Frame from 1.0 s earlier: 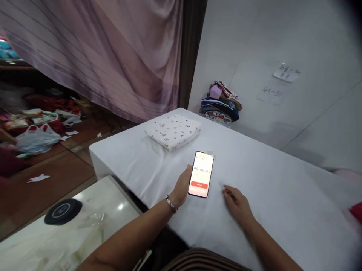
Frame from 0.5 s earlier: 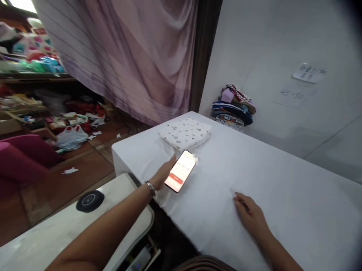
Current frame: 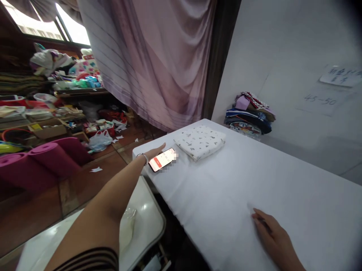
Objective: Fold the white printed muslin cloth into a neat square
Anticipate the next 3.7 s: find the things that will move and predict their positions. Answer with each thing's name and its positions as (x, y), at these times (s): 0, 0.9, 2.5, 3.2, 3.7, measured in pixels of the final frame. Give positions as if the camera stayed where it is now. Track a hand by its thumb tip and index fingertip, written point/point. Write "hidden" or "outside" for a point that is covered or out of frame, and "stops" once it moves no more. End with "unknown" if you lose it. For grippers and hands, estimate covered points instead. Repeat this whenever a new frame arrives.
white muslin cloth with small gray prints: (199, 141) (199, 141) (206, 140) (286, 215) (317, 220)
left hand: (166, 143)/(164, 154) (166, 144)/(159, 153) (200, 138)/(197, 137) outside/(306, 270) (324, 234)/(303, 240)
right hand: (257, 222)/(254, 212) (256, 221)/(253, 212) (222, 152)/(215, 156) (351, 245)/(334, 230) (356, 214)/(352, 205)

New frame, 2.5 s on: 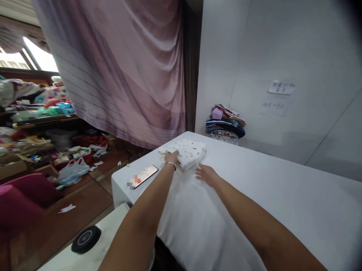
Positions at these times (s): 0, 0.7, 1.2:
white muslin cloth with small gray prints: (186, 153) (259, 210) (272, 207)
left hand: (181, 151)/(178, 151) outside/(280, 258) (280, 218)/(270, 228)
right hand: (201, 162)/(196, 166) (304, 222)/(295, 213) (296, 194)/(294, 188)

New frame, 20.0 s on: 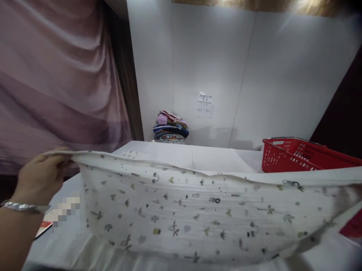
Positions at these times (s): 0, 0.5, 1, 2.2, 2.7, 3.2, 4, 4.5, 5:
white muslin cloth with small gray prints: hidden hidden (194, 174) (199, 184) (201, 192) (202, 202) (211, 196) (213, 186) (210, 188)

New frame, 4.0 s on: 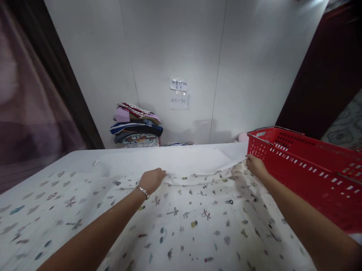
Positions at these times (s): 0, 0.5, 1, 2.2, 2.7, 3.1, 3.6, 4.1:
white muslin cloth with small gray prints: (195, 220) (197, 203) (194, 203) (187, 206) (186, 205) (186, 229) (189, 234) (189, 233)
left hand: (165, 174)/(163, 177) (160, 147)/(160, 150) (175, 167)/(175, 163) (166, 179)/(165, 172) (175, 185)/(175, 187) (174, 244)/(169, 248) (183, 178)/(183, 179) (182, 174)/(180, 177)
right hand: (247, 160)/(244, 157) (232, 145)/(234, 144) (224, 158)/(222, 154) (209, 164)/(208, 160) (201, 166)/(201, 162) (211, 201)/(209, 190) (209, 176)/(207, 178) (213, 171)/(210, 172)

